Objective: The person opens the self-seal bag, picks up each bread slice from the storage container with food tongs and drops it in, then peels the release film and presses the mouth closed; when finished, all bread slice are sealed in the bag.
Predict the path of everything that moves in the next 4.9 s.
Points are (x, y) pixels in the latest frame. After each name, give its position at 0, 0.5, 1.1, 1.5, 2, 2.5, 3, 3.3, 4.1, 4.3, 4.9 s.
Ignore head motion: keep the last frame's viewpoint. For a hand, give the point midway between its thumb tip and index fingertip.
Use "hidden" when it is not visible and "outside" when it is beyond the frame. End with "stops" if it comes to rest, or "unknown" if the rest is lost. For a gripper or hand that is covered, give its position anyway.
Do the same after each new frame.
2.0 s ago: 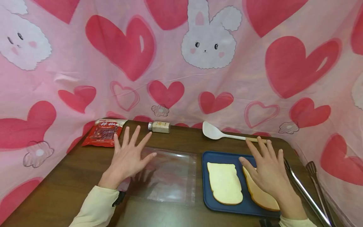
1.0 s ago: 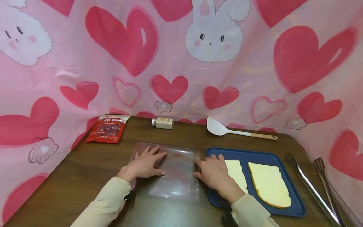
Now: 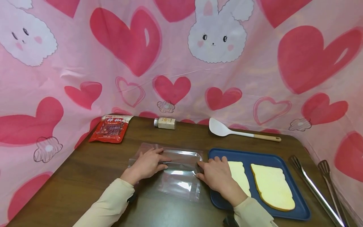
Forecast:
left hand: (168, 166) (169, 164) (172, 168) (173, 167) (175, 165) (176, 165) (179, 167) (179, 166) (171, 165) stops

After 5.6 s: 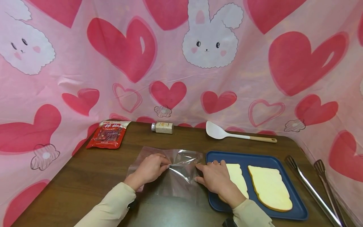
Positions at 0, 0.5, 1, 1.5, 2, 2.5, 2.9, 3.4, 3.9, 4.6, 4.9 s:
left hand: (169, 168) (174, 174) (174, 176) (174, 174) (174, 171) (171, 164) (167, 157) (168, 157) (169, 165) stops
right hand: (196, 175) (195, 176) (195, 175) (195, 176) (196, 176) (195, 176) (196, 176) (196, 176) (196, 175) (272, 162) (318, 187)

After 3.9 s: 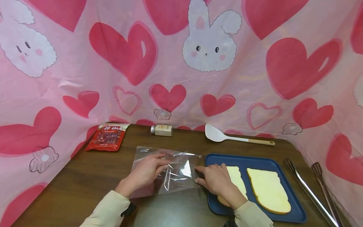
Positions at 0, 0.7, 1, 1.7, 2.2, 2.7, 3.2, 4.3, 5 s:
metal food tongs: (319, 195) (319, 195) (317, 190) (316, 189) (310, 184) (269, 206) (253, 221) (258, 218) (255, 214)
right hand: (195, 177) (271, 164) (315, 189) (320, 196) (310, 180) (272, 210) (256, 224) (264, 225) (257, 221)

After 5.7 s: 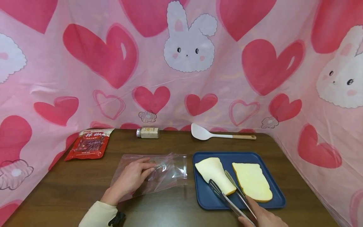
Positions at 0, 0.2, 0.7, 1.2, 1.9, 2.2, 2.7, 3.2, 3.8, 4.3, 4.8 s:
metal food tongs: (239, 199) (239, 197) (229, 179) (217, 177) (208, 175) (207, 176) (200, 175) (194, 173) stops
white bread slice: (214, 170) (213, 167) (198, 166) (184, 173) (174, 174) (174, 174) (169, 173) (165, 171) stops
left hand: (154, 170) (154, 169) (155, 169) (157, 168) (160, 167) (159, 166) (162, 170) (164, 169) (163, 169) (161, 168) (159, 165)

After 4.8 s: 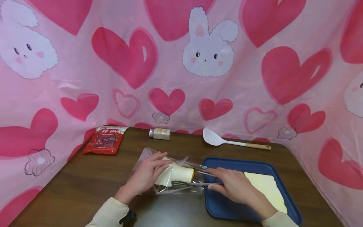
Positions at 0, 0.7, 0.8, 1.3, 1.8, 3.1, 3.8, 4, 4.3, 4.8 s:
metal food tongs: (202, 179) (198, 178) (197, 177) (194, 179) (193, 177) (187, 178) (187, 179) (191, 178) (203, 178) (230, 181)
white bread slice: (173, 175) (169, 174) (168, 174) (166, 176) (165, 174) (158, 174) stops
left hand: (170, 167) (172, 170) (172, 170) (174, 169) (175, 170) (176, 173) (175, 173) (174, 172) (173, 171) (171, 168)
right hand: (207, 181) (202, 179) (201, 179) (198, 181) (198, 179) (191, 179) (192, 180) (197, 179) (209, 180) (237, 186)

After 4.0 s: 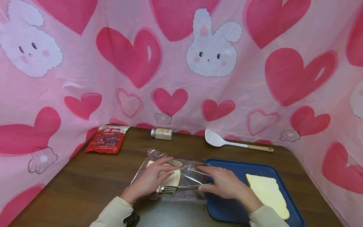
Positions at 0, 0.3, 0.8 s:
metal food tongs: (192, 179) (204, 179) (232, 182)
right hand: (199, 180) (210, 181) (239, 188)

